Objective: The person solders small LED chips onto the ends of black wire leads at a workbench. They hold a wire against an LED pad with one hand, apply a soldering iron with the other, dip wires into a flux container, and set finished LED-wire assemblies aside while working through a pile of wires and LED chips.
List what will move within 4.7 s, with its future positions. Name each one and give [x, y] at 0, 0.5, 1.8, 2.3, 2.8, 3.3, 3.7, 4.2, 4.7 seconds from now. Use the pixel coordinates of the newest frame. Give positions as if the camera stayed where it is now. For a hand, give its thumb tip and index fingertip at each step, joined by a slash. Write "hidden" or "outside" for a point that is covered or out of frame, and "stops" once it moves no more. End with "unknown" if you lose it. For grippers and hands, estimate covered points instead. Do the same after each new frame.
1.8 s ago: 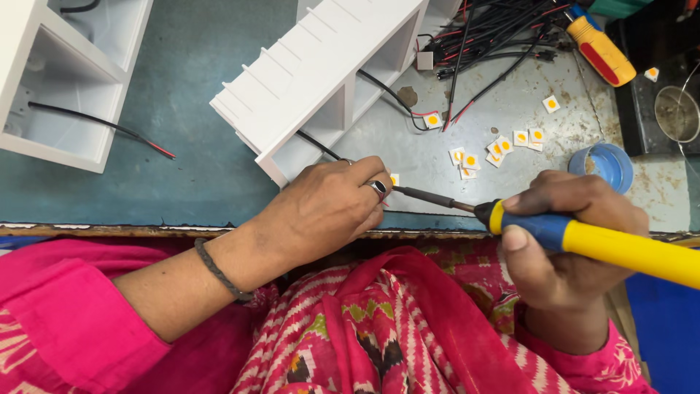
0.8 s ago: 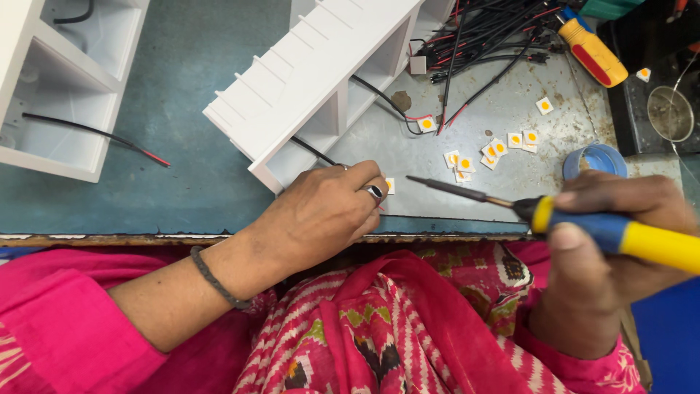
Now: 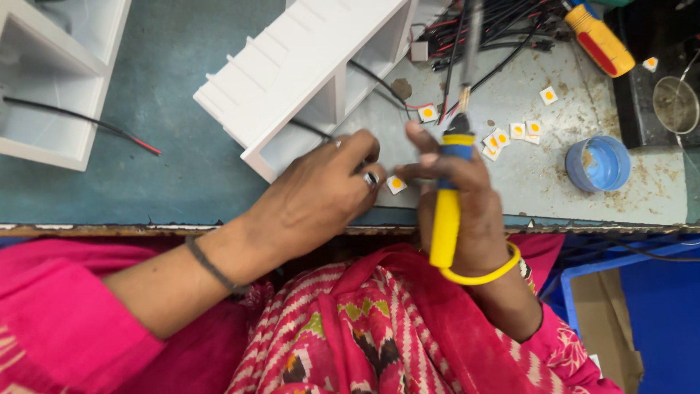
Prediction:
yellow and blue soldering iron: [457, 148] [447, 127] [454, 119] [462, 118] [621, 186] [683, 206] [681, 192] [679, 186] [677, 193]
white and yellow LED chip: [397, 184] [375, 172] [391, 163] [395, 160] [389, 152] stops
black two-core wire lead: [317, 131] [307, 122] [327, 125] [337, 120] [331, 114] [327, 101] [331, 98] stops
left hand: [377, 178]/[366, 167] [371, 168]/[369, 163] [382, 182]/[377, 176] [386, 180]/[385, 168] [380, 173]/[384, 159] [377, 158]/[376, 148] [381, 155]/[379, 145] stops
right hand: [432, 179]/[434, 160] [379, 173]/[422, 135] [400, 169]/[435, 129] [405, 166]/[442, 129] [630, 219]/[638, 186] outside outside/[699, 199] outside/[699, 194] outside/[694, 198]

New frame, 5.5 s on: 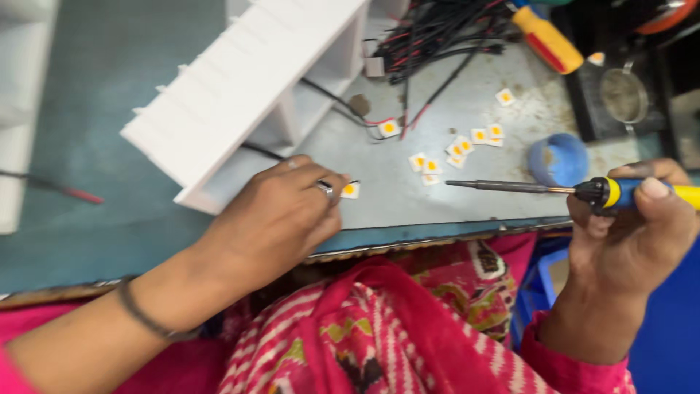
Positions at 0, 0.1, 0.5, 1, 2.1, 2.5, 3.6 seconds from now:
yellow and blue soldering iron: [618, 193] [585, 206] [509, 230] [516, 221] [534, 225] [533, 226] [523, 221]
left hand: [337, 216]/[340, 199] [336, 220]/[344, 193] [337, 227]/[339, 211] [335, 226]/[330, 218] [341, 226]/[332, 225] [344, 224]/[345, 211] [345, 221]/[341, 210]
right hand: [656, 191]/[633, 192] [622, 204]/[598, 204] [501, 228]/[506, 215] [505, 219]/[511, 209] [517, 223]/[518, 204] [517, 226]/[517, 207] [502, 221]/[503, 200]

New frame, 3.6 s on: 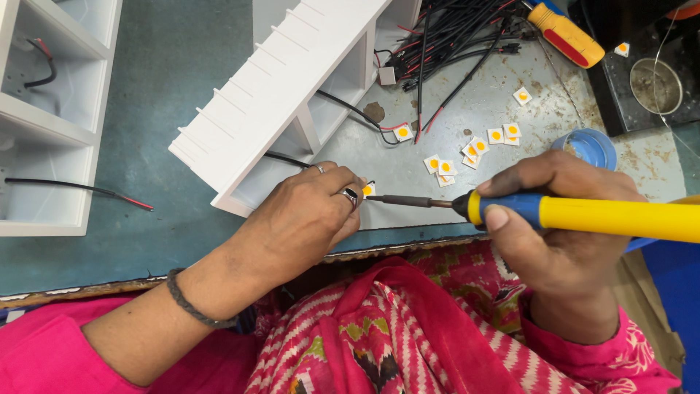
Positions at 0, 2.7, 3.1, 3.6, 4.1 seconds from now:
white three-compartment plastic housing: [292, 96] outside outside outside outside
black two-core wire lead: [293, 162] outside outside hidden hidden
left hand: [355, 215]/[352, 205] outside outside outside outside

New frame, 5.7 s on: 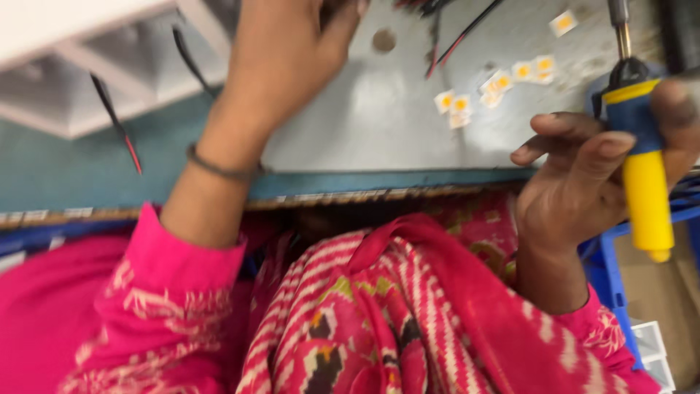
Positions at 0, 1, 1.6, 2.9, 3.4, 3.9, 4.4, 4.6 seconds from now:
yellow and blue soldering iron: [633, 120] [571, 50] [535, 32] [517, 58] [517, 56] [535, 50] [519, 55] [520, 53]
small blue flux cup: [602, 96] [468, 66] [432, 46] [420, 50] [420, 49] [434, 43] [426, 45] [427, 45]
black two-core wire lead: hidden [304, 44] [311, 34] [310, 30] stops
right hand: [609, 153]/[648, 115] [447, 108]/[543, 54] [416, 83]/[487, 39] [409, 95]/[464, 66] [410, 93]/[465, 63] [418, 84]/[479, 58] [417, 86]/[472, 56] [415, 88]/[471, 56]

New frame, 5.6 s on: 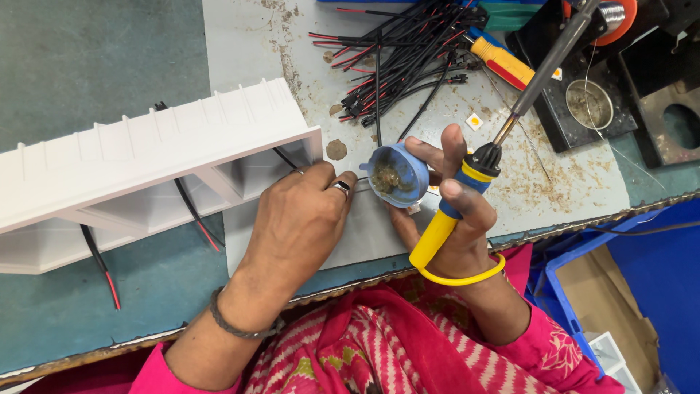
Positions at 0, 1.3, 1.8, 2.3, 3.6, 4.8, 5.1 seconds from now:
yellow and blue soldering iron: [478, 173] [478, 165] [474, 168] [473, 165] [493, 158] [495, 180] [502, 188]
black two-core wire lead: [289, 161] [292, 160] [292, 161] [293, 163] [295, 179] [291, 175] [290, 174]
left hand: [345, 188]/[345, 183] [349, 193]/[350, 185] [346, 198]/[352, 184] [354, 194]/[355, 185] [352, 199]/[351, 202] [347, 208]/[355, 185] [348, 204]/[353, 184]
right hand: [384, 194]/[441, 189] [388, 192]/[444, 177] [387, 194]/[439, 179] [386, 193]/[439, 176] [382, 199]/[463, 168] [389, 198]/[458, 195] [392, 200]/[467, 198]

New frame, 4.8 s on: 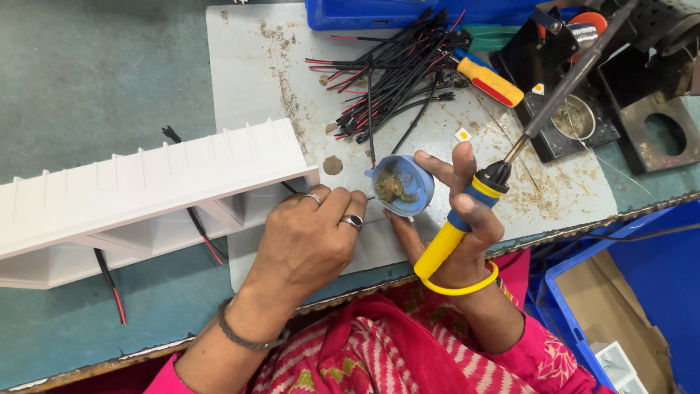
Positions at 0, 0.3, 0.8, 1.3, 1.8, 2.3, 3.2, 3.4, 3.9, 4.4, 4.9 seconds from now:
yellow and blue soldering iron: [488, 188] [494, 195] [577, 187] [608, 188] [465, 159] [465, 173] [631, 213] [600, 242] [555, 237] [549, 243] [558, 246]
small blue flux cup: [401, 184] [405, 186] [478, 173] [554, 152] stops
white and yellow LED chip: hidden hidden [386, 204] [386, 204] [407, 202] [395, 217] [386, 220] stops
black two-core wire lead: [293, 190] [292, 189] [291, 190] [309, 181] [325, 186] [335, 196] [330, 192] stops
left hand: [348, 220]/[354, 198] [348, 217]/[353, 197] [332, 211]/[339, 201] [366, 224]/[358, 223] [374, 230]/[365, 225] [376, 254]/[367, 241] [368, 243]/[374, 221] [369, 246]/[373, 222] [373, 253]/[374, 223] [373, 252]/[374, 223] [372, 253]/[371, 230]
right hand: [388, 209]/[453, 203] [391, 211]/[461, 206] [449, 200]/[551, 187] [484, 205]/[570, 187] [407, 216]/[444, 176] [404, 222]/[444, 188] [689, 243]/[639, 211] [633, 245]/[611, 239] [549, 234]/[552, 219] [528, 242]/[539, 224] [534, 245]/[546, 223]

